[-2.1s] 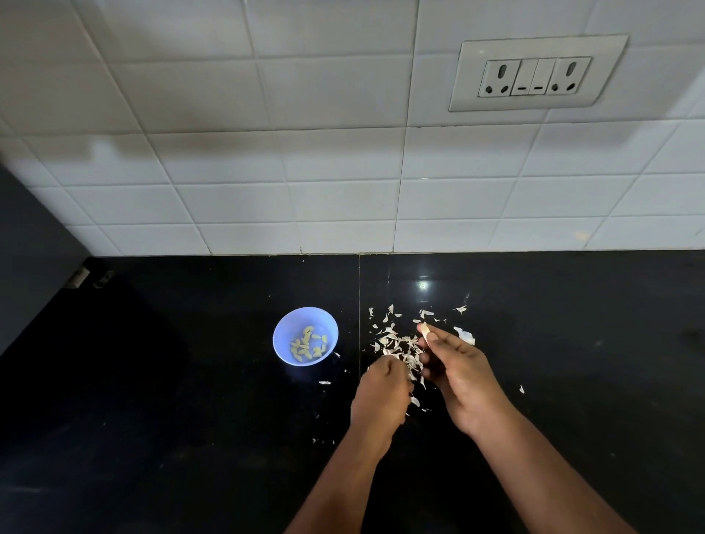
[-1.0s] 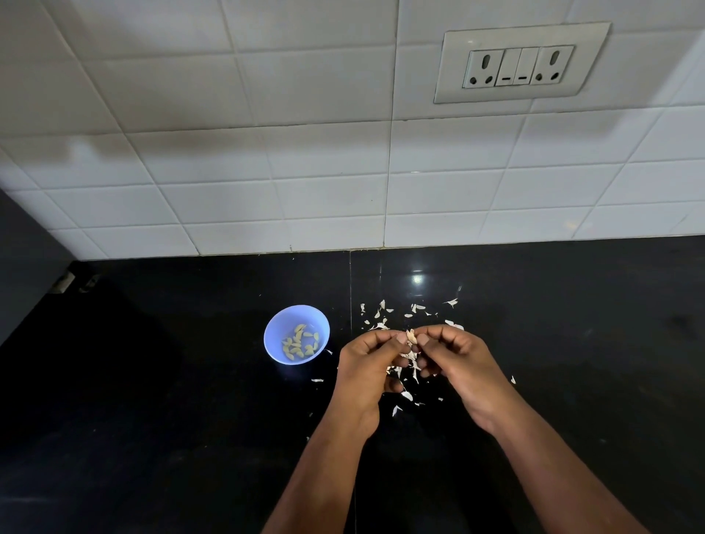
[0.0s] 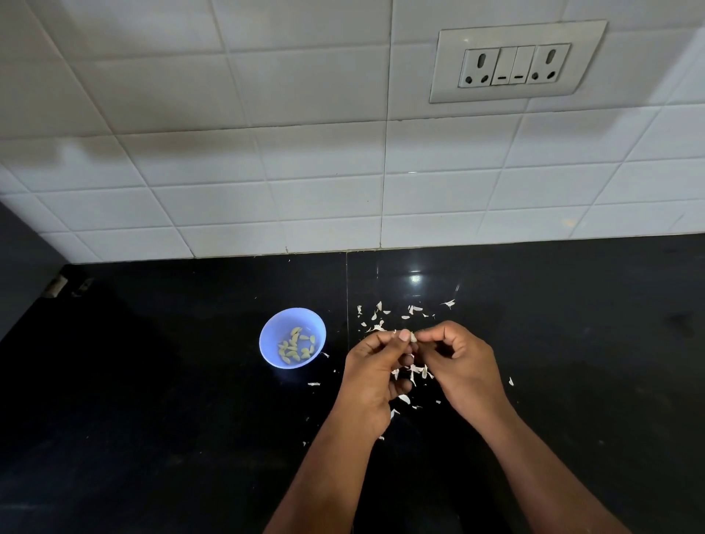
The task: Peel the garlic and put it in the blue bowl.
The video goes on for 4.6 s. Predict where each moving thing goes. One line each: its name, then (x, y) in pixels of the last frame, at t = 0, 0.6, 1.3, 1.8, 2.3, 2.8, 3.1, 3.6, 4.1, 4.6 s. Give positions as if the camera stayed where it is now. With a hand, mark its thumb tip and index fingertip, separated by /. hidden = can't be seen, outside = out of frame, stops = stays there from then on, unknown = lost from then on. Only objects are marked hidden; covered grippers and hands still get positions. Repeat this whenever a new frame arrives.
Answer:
garlic clove: (412, 338) (408, 334) (423, 336) (427, 337) (437, 332) (434, 338) (429, 341) (422, 339) (411, 338) (402, 343)
left hand: (413, 335)/(415, 340) (404, 340)/(414, 345) (415, 367)/(399, 371) (419, 334)/(425, 336) (418, 333)/(426, 339) (419, 350)/(421, 359) (407, 351)/(422, 364) (413, 331)/(422, 353) (402, 331)/(412, 354) (391, 334)/(407, 349)
right hand: (417, 342)/(417, 339) (418, 338)/(412, 336) (429, 345)/(424, 333) (433, 343)/(424, 336) (435, 339)/(426, 332) (432, 345)/(430, 329) (433, 344)/(430, 337) (428, 332)/(420, 336) (413, 334)/(405, 344) (409, 340)/(394, 343)

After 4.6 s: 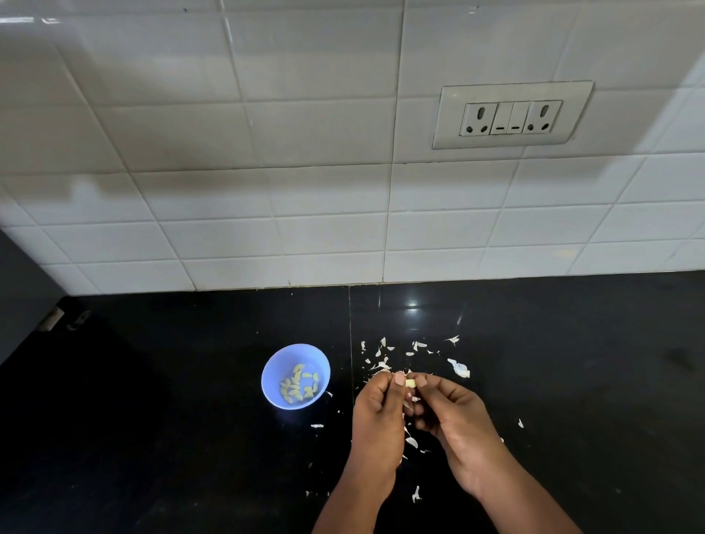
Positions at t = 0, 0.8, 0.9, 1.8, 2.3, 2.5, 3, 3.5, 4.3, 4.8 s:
garlic clove: (410, 383) (424, 377) (431, 377) (433, 380) (429, 377) (431, 379) (415, 372) (402, 360) (414, 356) (419, 366)
left hand: (399, 373)/(415, 390) (411, 391)/(403, 413) (413, 389)/(396, 412) (432, 384)/(433, 388) (423, 380)/(432, 384) (425, 379)/(430, 382) (410, 372)/(420, 377) (393, 359)/(406, 363) (417, 366)/(410, 360) (402, 370)/(398, 367)
right hand: (417, 380)/(402, 384) (429, 383)/(426, 372) (435, 384)/(432, 372) (438, 382)/(434, 375) (436, 381)/(429, 378) (437, 377)/(431, 378) (420, 369)/(412, 377) (414, 367)/(410, 375) (428, 361)/(419, 352) (427, 367)/(421, 366)

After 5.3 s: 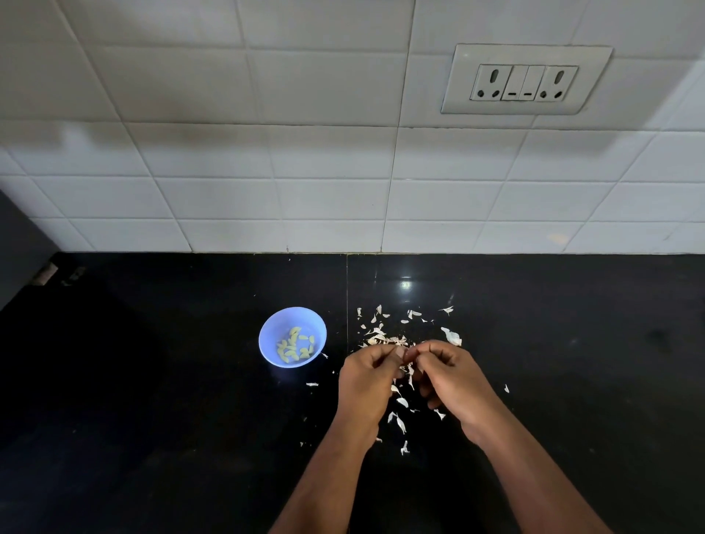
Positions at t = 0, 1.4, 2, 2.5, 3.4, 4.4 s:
left hand: (399, 349)/(410, 351) (353, 372)/(359, 366) (368, 353)/(369, 350) (391, 347)/(393, 346) (374, 339)/(375, 329) (367, 339)/(371, 331)
right hand: (419, 358)/(402, 361) (343, 326)/(335, 320) (392, 373)/(392, 372) (396, 345)/(391, 344) (405, 325)/(398, 320) (405, 321)/(400, 323)

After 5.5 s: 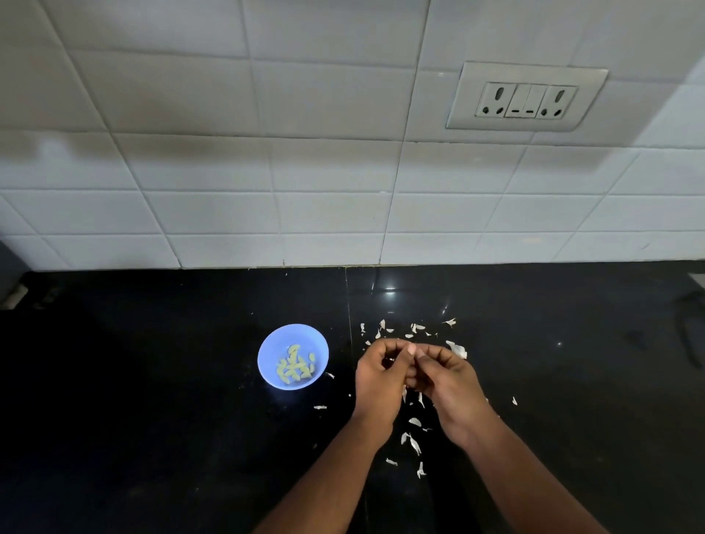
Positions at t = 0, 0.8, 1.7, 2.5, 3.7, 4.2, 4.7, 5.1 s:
small garlic clove: (413, 348) (430, 337) (439, 338) (429, 349) (416, 346) (407, 341) stops
left hand: (412, 349)/(412, 350) (427, 338)/(432, 346) (430, 342)/(428, 345) (427, 340)/(423, 352) (417, 347)/(420, 352) (409, 341)/(413, 340) (414, 342)/(419, 339) (400, 328)/(401, 327)
right hand: (416, 355)/(407, 351) (436, 346)/(425, 340) (442, 345)/(441, 336) (432, 356)/(431, 356) (422, 349)/(419, 343) (412, 347)/(410, 341) (413, 346)/(408, 341) (421, 336)/(418, 338)

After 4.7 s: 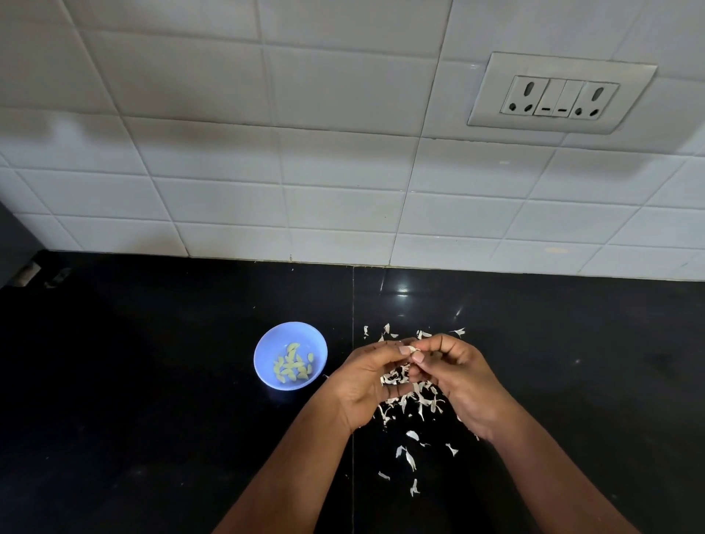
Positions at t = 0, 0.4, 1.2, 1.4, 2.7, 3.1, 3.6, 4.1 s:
small garlic clove: (411, 350) (412, 349) (413, 346) (416, 342) (409, 343) (410, 346) (400, 336) (405, 338)
left hand: (416, 352)/(422, 350) (402, 336)/(404, 335) (408, 348)/(412, 350) (410, 344)/(417, 343) (397, 347)/(404, 340) (399, 347)/(410, 343) (394, 339)/(396, 332) (399, 335)/(403, 338)
right hand: (414, 357)/(409, 351) (426, 346)/(422, 347) (418, 355)/(416, 333) (421, 339)/(418, 336) (414, 344)/(403, 353) (415, 347)/(406, 356) (413, 338)/(402, 337) (412, 341)/(407, 338)

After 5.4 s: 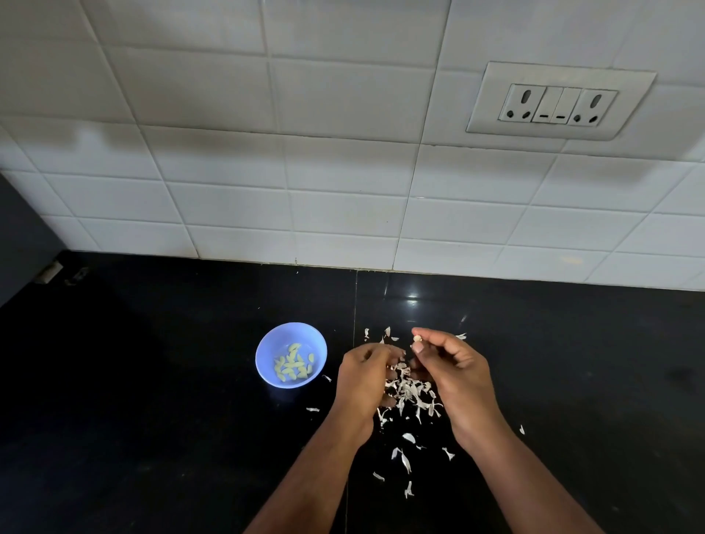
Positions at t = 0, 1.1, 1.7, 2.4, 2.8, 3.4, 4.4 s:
small garlic clove: (418, 339) (414, 347) (411, 351) (416, 339) (417, 340) (411, 345) (401, 339)
left hand: (390, 352)/(402, 354) (409, 344)/(410, 350) (408, 350)/(416, 354) (407, 341)/(411, 344) (404, 341)/(410, 344) (404, 348)/(410, 345) (401, 346)/(405, 347)
right hand: (416, 346)/(415, 331) (420, 350)/(415, 344) (418, 349)/(411, 347) (425, 341)/(422, 333) (427, 342)/(426, 334) (418, 351)/(415, 340) (409, 345)/(402, 336)

